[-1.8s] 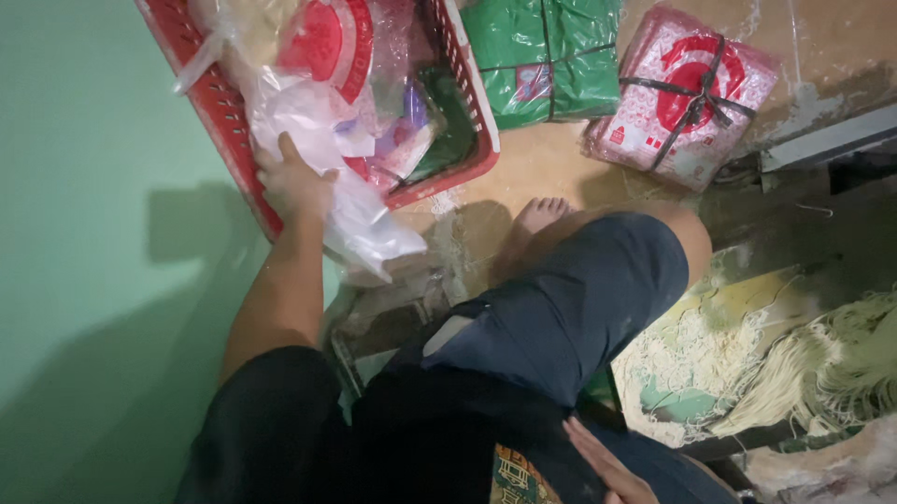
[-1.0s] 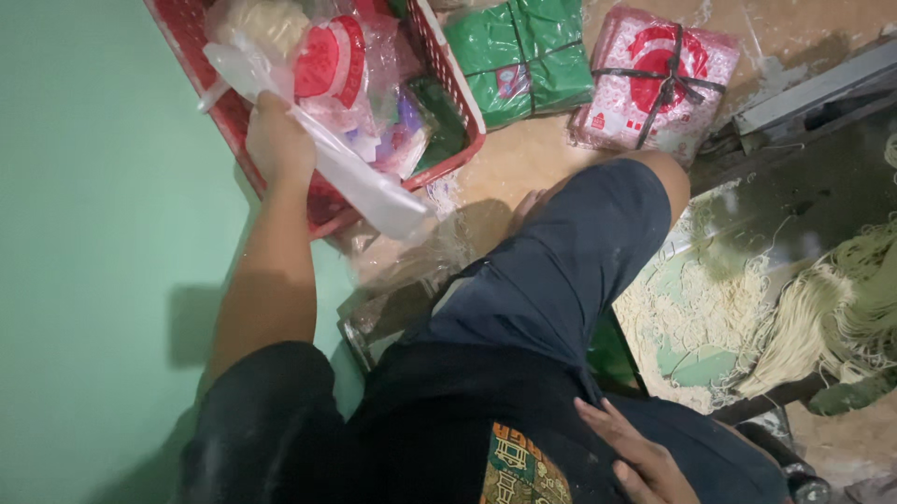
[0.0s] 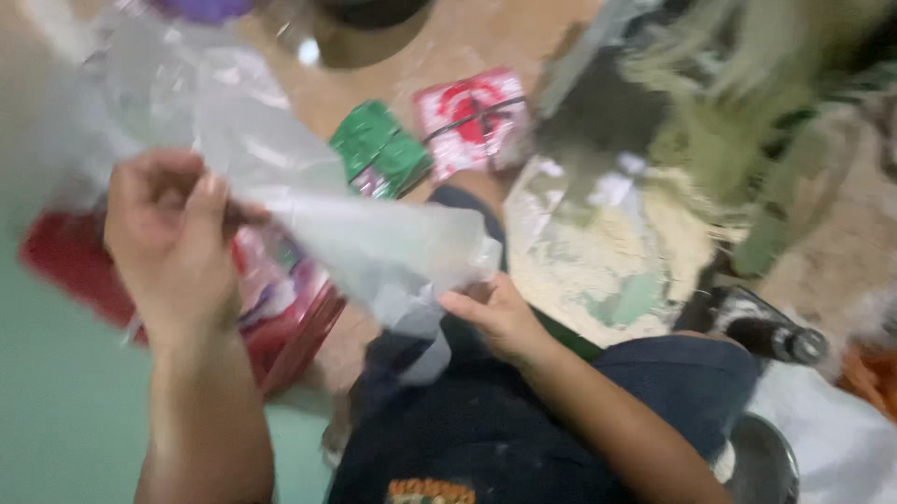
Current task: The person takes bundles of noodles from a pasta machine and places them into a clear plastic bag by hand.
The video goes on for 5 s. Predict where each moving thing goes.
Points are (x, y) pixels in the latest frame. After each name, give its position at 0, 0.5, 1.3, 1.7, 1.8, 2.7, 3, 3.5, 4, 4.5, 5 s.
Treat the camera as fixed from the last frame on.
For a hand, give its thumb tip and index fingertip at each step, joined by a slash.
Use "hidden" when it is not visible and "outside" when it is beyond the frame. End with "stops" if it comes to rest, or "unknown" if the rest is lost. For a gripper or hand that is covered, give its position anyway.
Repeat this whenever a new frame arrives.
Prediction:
clear plastic bag: (315, 210) (480, 261) (501, 288) (515, 269) (520, 266) (528, 267) (536, 265) (588, 274) (673, 256) (643, 267) (626, 267)
clear plastic bag: (287, 189) (435, 257) (456, 272) (284, 190) (231, 204) (247, 234) stops
left hand: (207, 181)/(196, 176) (502, 331)/(497, 293) (434, 236)/(434, 247) (190, 176)/(188, 184) (171, 199)/(167, 202) (574, 325)/(567, 327) (522, 263)/(519, 263) (598, 273)/(596, 286) (549, 161)/(540, 152) (510, 191)/(513, 213) (516, 213)/(508, 198)
right hand: (449, 308)/(440, 276) (523, 307)/(522, 331) (560, 294)/(538, 319) (631, 287)/(615, 308) (634, 278)/(612, 303) (579, 301)/(569, 332) (590, 310)/(598, 338) (622, 314)/(648, 277) (728, 311)/(788, 293) (756, 336)/(785, 309) (701, 352)/(755, 327)

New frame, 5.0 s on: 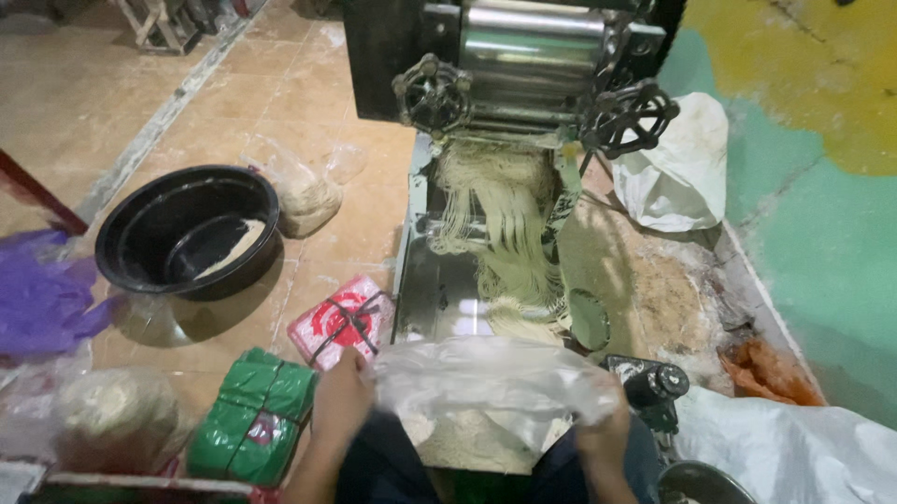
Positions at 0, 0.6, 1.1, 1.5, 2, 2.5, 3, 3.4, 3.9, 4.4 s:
clear plastic bag: (488, 385) (483, 366) (417, 341) (431, 375) (478, 389) (483, 420) (497, 441) (494, 422) (451, 411) (483, 406)
bundle of pale noodles: (521, 297) (521, 297) (521, 297) (521, 297) (521, 297) (521, 297) (568, 279) (562, 267) (495, 330) (476, 319)
left hand: (381, 386)/(370, 377) (375, 359)/(379, 367) (390, 315)/(368, 300) (487, 360)/(427, 281) (549, 371)/(553, 376) (549, 393)/(539, 395) (548, 382)/(554, 344) (524, 352)/(520, 344) (405, 401)/(424, 362) (391, 294)/(426, 297)
right hand: (586, 424)/(603, 383) (586, 399)/(572, 385) (524, 419)/(528, 406) (498, 414)/(511, 402) (557, 360)/(557, 303) (545, 340)/(560, 340) (537, 402)/(548, 416) (542, 326)/(503, 321) (498, 320)/(496, 328) (515, 399)/(507, 374)

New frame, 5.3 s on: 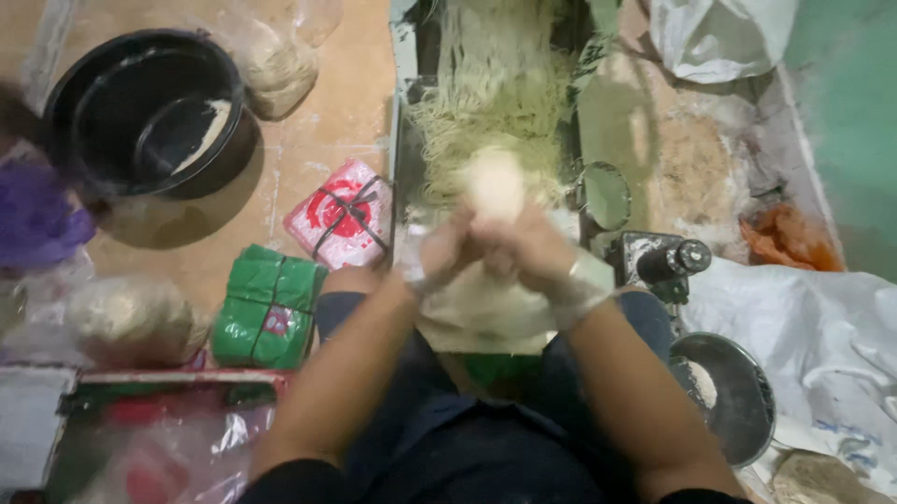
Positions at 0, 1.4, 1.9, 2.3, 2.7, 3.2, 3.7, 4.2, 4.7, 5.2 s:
clear plastic bag: (488, 301) (496, 304) (497, 314) (495, 298) (488, 310) (491, 301) (494, 300) (496, 296) (504, 290) (510, 297)
bundle of pale noodles: (493, 193) (469, 249) (531, 259) (506, 202) (473, 264) (501, 250) (484, 254) (510, 251) (490, 228) (504, 268)
left hand: (472, 207)/(513, 209) (389, 208)/(424, 204) (421, 287)/(412, 297) (497, 249)/(515, 239) (434, 221)/(444, 234) (467, 281)/(466, 255) (428, 208)/(442, 220) (503, 308)/(504, 272) (482, 178)/(510, 196) (491, 256)/(478, 260)
right hand: (476, 208)/(482, 231) (506, 310)/(495, 275) (597, 200)/(553, 191) (478, 214)/(480, 222) (520, 310)/(510, 272) (560, 212)/(554, 220) (528, 287)/(534, 283) (555, 206)/(545, 201) (484, 265)/(493, 268) (547, 305)/(547, 278)

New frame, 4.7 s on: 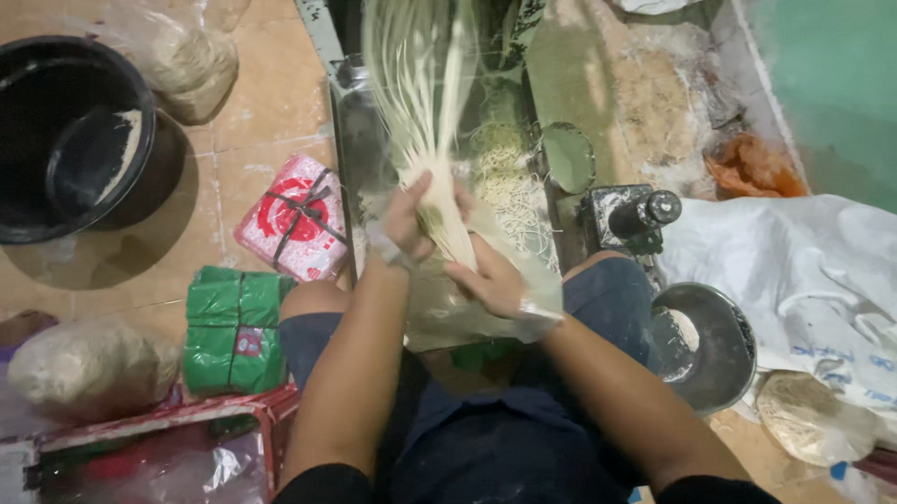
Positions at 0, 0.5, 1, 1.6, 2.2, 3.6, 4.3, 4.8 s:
clear plastic bag: (469, 291) (479, 291) (497, 277) (480, 308) (483, 268) (468, 287) (473, 288) (467, 298)
bundle of pale noodles: (446, 224) (469, 260) (453, 237) (453, 227) (457, 240) (457, 272) stops
left hand: (427, 172)/(461, 187) (451, 254)/(438, 260) (451, 223)/(432, 251) (434, 169)/(431, 167) (437, 234)/(424, 227) (429, 264)/(409, 244) (421, 269)/(397, 257) (431, 245)/(431, 247)
right hand: (443, 269)/(455, 269) (519, 292)/(515, 262) (546, 297)/(520, 249) (456, 274)/(460, 232) (497, 258)/(486, 225) (508, 290)/(488, 253) (491, 302)/(484, 257) (479, 306)/(479, 258)

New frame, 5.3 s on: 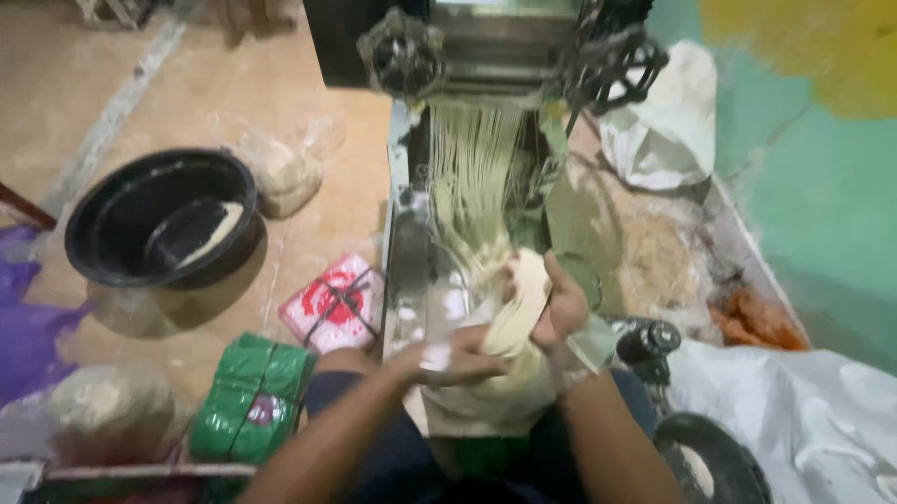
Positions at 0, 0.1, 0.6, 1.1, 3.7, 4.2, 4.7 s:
clear plastic bag: (491, 389) (482, 380) (494, 367) (490, 359) (479, 388) (500, 368) (473, 377)
bundle of pale noodles: (516, 325) (495, 328) (475, 279) (487, 334) (469, 371) (502, 279) (485, 335)
left hand: (511, 375)/(506, 367) (454, 380)/(464, 356) (448, 238)/(496, 248) (470, 315)/(461, 322) (438, 350)/(426, 331) (526, 290)/(524, 283) (446, 350)/(458, 318)
right hand: (551, 262)/(519, 263) (550, 262)/(537, 261) (466, 312)/(467, 291) (534, 375)/(527, 349) (476, 383)/(489, 344) (548, 273)/(516, 267) (508, 283)/(509, 299)

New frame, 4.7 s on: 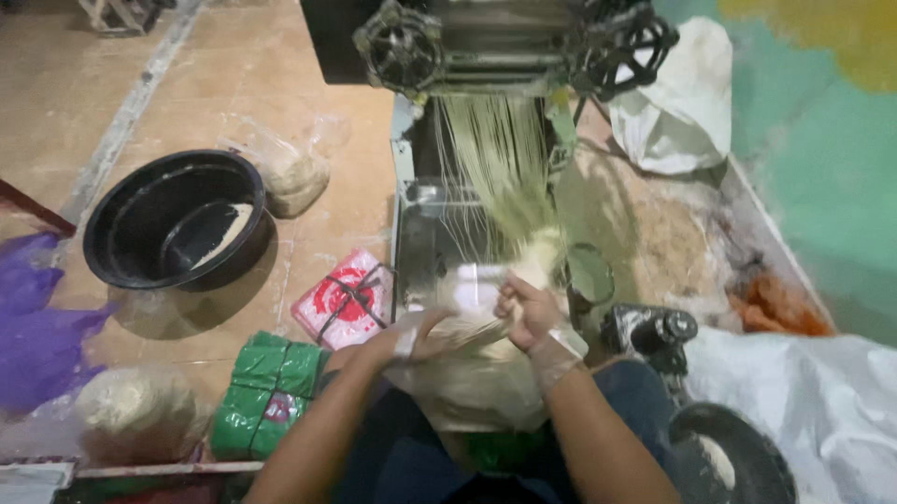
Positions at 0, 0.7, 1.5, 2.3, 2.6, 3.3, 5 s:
clear plastic bag: (479, 375) (485, 364) (505, 352) (490, 371) (488, 372) (489, 374) (487, 364)
bundle of pale noodles: (491, 333) (485, 333) (478, 324) (479, 355) (477, 355) (478, 357) (483, 342)
left hand: (451, 349)/(463, 316) (467, 325)/(462, 332) (464, 314)/(442, 323) (460, 348)/(446, 345) (462, 348)/(449, 343) (458, 348)/(448, 342) (468, 329)/(460, 329)
right hand: (513, 279)/(514, 296) (551, 362)/(541, 355) (531, 339)/(518, 332) (488, 381)/(495, 341) (485, 381)/(498, 349) (481, 381)/(498, 350) (551, 370)/(529, 354)

